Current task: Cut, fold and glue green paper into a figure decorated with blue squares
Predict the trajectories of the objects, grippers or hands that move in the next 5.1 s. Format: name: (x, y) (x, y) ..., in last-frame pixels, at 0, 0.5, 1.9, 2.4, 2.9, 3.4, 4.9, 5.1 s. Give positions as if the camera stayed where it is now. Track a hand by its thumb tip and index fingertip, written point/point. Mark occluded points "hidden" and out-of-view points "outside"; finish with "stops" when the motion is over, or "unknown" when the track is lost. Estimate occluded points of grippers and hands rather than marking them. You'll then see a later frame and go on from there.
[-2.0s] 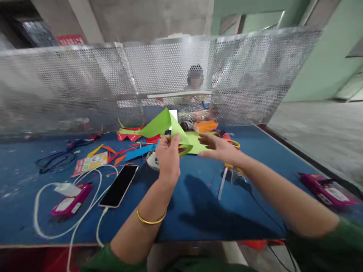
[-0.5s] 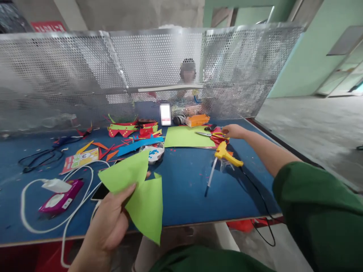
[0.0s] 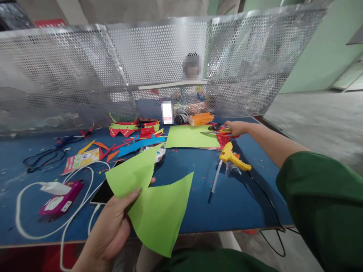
large green paper piece: (146, 195) (150, 191) (157, 194) (165, 194) (169, 201) (167, 206) (163, 212) (163, 213)
red and yellow scissors: (220, 132) (249, 147) (205, 184) (213, 187) (205, 188) (201, 188) (225, 256) (221, 254)
left hand: (147, 189)/(147, 177) (149, 182)/(152, 170) (134, 196)/(131, 192) (124, 202)/(120, 192) (163, 213)/(164, 211) (167, 212)/(167, 218) (177, 220)/(174, 243) (180, 221)/(177, 242)
right hand: (221, 130)/(222, 127) (233, 147)/(231, 138) (193, 187)/(201, 171) (202, 191)/(209, 174) (199, 197)/(204, 176) (199, 197)/(204, 179) outside/(221, 242) outside/(218, 247)

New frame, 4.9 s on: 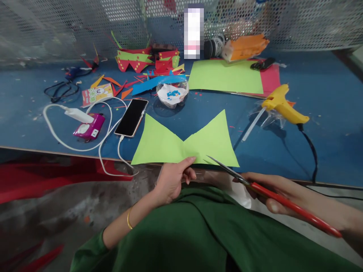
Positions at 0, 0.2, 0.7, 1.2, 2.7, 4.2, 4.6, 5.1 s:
red and yellow scissors: (258, 189) (255, 187) (249, 187) (249, 188) (233, 184) (225, 180) (225, 180) (232, 172)
left hand: (196, 156)/(194, 172) (199, 157)/(196, 171) (199, 159)/(197, 171) (201, 159)/(197, 172) (195, 155)/(197, 165) (194, 151)/(194, 159) stops
right hand: (260, 204)/(239, 178) (258, 205)/(236, 181) (243, 199)/(229, 185) (240, 198)/(226, 186) (229, 199)/(215, 184) (216, 190)/(216, 188) (214, 189)/(216, 191) (237, 187)/(222, 181)

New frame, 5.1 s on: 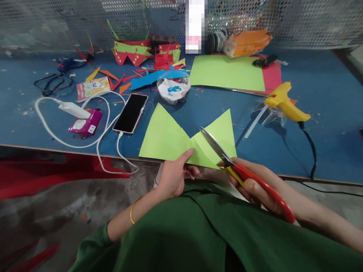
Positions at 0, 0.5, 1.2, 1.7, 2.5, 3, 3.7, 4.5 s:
large green paper piece: (180, 146) (175, 145) (173, 143) (174, 143) (175, 128) (171, 140) (157, 143) (161, 144)
red and yellow scissors: (237, 169) (236, 161) (218, 174) (217, 171) (237, 166) (231, 164) (222, 166) (223, 168)
left hand: (194, 148)/(195, 155) (190, 150)/(191, 150) (193, 150)/(188, 155) (195, 149)/(189, 158) (171, 153)/(167, 163) (161, 125)/(157, 122) (152, 134)/(146, 129) (157, 142)/(150, 132)
right hand: (243, 183)/(225, 178) (238, 149)/(229, 173) (212, 185)/(219, 186) (206, 182)/(217, 184) (225, 175)/(219, 163) (229, 170)/(220, 160) (213, 183)/(215, 158) (214, 179)/(213, 160)

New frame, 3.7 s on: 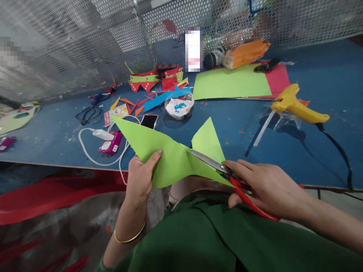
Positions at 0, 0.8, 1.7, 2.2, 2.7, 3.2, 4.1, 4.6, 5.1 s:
large green paper piece: (167, 157) (171, 159) (176, 160) (176, 160) (181, 164) (181, 165) (184, 168) (183, 167) (187, 172)
red and yellow scissors: (233, 178) (233, 180) (237, 182) (234, 180) (237, 179) (240, 181) (238, 180) (237, 181) (234, 180)
left hand: (162, 151)/(158, 146) (167, 157)/(161, 147) (172, 159)/(165, 150) (173, 159)/(167, 151) (176, 157)/(170, 148) (176, 158)/(170, 149) (180, 161)/(174, 150) (178, 159)/(172, 150) (183, 163)/(175, 147)
right hand: (225, 195)/(224, 169) (225, 191)/(223, 171) (224, 190)/(221, 173) (222, 196)/(223, 176) (225, 197)/(224, 174) (231, 198)/(226, 178) (232, 181)/(223, 173) (228, 193)/(223, 172) (234, 178)/(222, 171)

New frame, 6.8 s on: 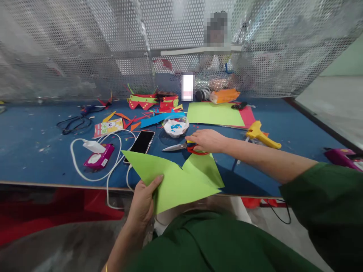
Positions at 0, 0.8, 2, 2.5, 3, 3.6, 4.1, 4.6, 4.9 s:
large green paper piece: (169, 180) (156, 173) (166, 176) (169, 161) (178, 146) (187, 152) stops
small green paper offcut: (205, 167) (199, 162) (198, 161) (204, 153) (221, 109) (220, 116) stops
black and white jar: (202, 94) (202, 94) (202, 94) (202, 94) (202, 94) (202, 94) (199, 91) (223, 94) (225, 102)
left hand: (166, 175)/(162, 171) (162, 175)/(159, 179) (161, 170)/(157, 169) (166, 159)/(162, 155) (174, 140)/(170, 140) (176, 143)/(172, 147) unknown
right hand: (195, 141)/(190, 139) (205, 181)/(196, 172) (197, 184)/(192, 168) (214, 172)/(205, 171) (224, 100)/(224, 102) (207, 93)/(208, 88) (196, 93)/(197, 87) (220, 97)/(223, 86) (223, 102)/(230, 89)

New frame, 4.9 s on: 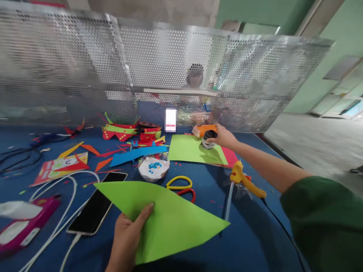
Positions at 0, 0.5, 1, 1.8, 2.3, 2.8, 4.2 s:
large green paper piece: (163, 219) (161, 264) (164, 263) (156, 265) (148, 242) (144, 239) (162, 240)
red and yellow scissors: (179, 189) (179, 189) (179, 189) (171, 194) (185, 188) (190, 190) (190, 190)
clear bowl with blue squares: (154, 168) (155, 170) (148, 163) (149, 154) stops
yellow glue gun: (243, 180) (243, 180) (243, 180) (243, 180) (243, 180) (243, 180) (264, 182)
left hand: (160, 204)/(152, 202) (144, 241)/(137, 238) (141, 245)/(139, 240) (143, 243)/(139, 241) (145, 233)/(140, 223) (144, 231)/(140, 224) (162, 232)/(159, 221)
right hand: (208, 140)/(213, 128) (172, 177)/(168, 172) (156, 169)/(160, 171) (188, 194)/(184, 188) (192, 194)/(195, 186) (241, 196)/(251, 198) (259, 195)/(253, 189)

